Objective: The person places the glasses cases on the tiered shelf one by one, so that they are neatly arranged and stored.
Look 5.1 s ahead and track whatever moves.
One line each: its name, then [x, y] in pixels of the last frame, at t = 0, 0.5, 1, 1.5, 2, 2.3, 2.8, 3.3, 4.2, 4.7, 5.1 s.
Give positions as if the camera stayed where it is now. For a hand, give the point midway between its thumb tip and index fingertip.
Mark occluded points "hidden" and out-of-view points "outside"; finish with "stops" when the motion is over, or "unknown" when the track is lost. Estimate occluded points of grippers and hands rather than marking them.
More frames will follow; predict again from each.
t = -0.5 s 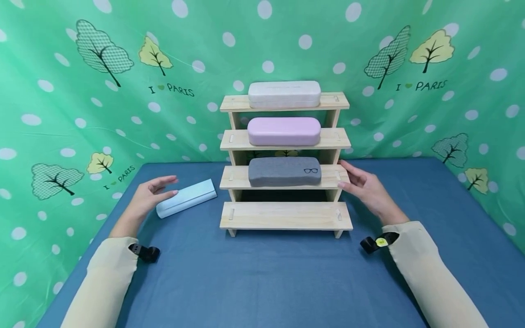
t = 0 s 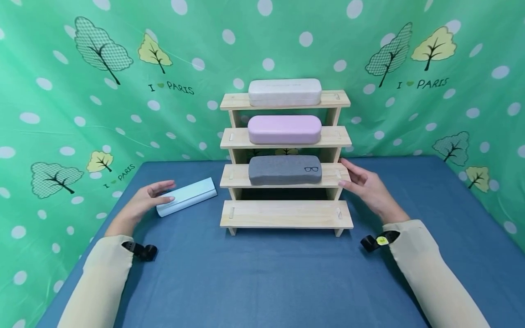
light blue glasses case: [186, 197] [186, 197] [186, 197] [189, 197] [189, 194] [188, 192] [182, 183] [181, 174] [207, 173] [239, 189] [257, 199]
left hand: [168, 191] [170, 197] [171, 199] [173, 199] [174, 195] [172, 193] [164, 186] [164, 178] [190, 177] [220, 189] [239, 199]

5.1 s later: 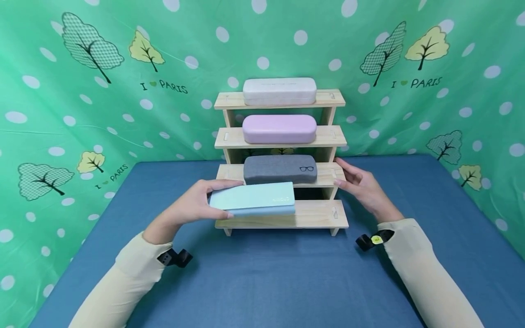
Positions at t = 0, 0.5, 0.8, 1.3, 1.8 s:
light blue glasses case: [252, 200] [270, 208] [279, 212] [283, 214] [284, 212]
left hand: [234, 200] [254, 207] [262, 211] [267, 212] [268, 210]

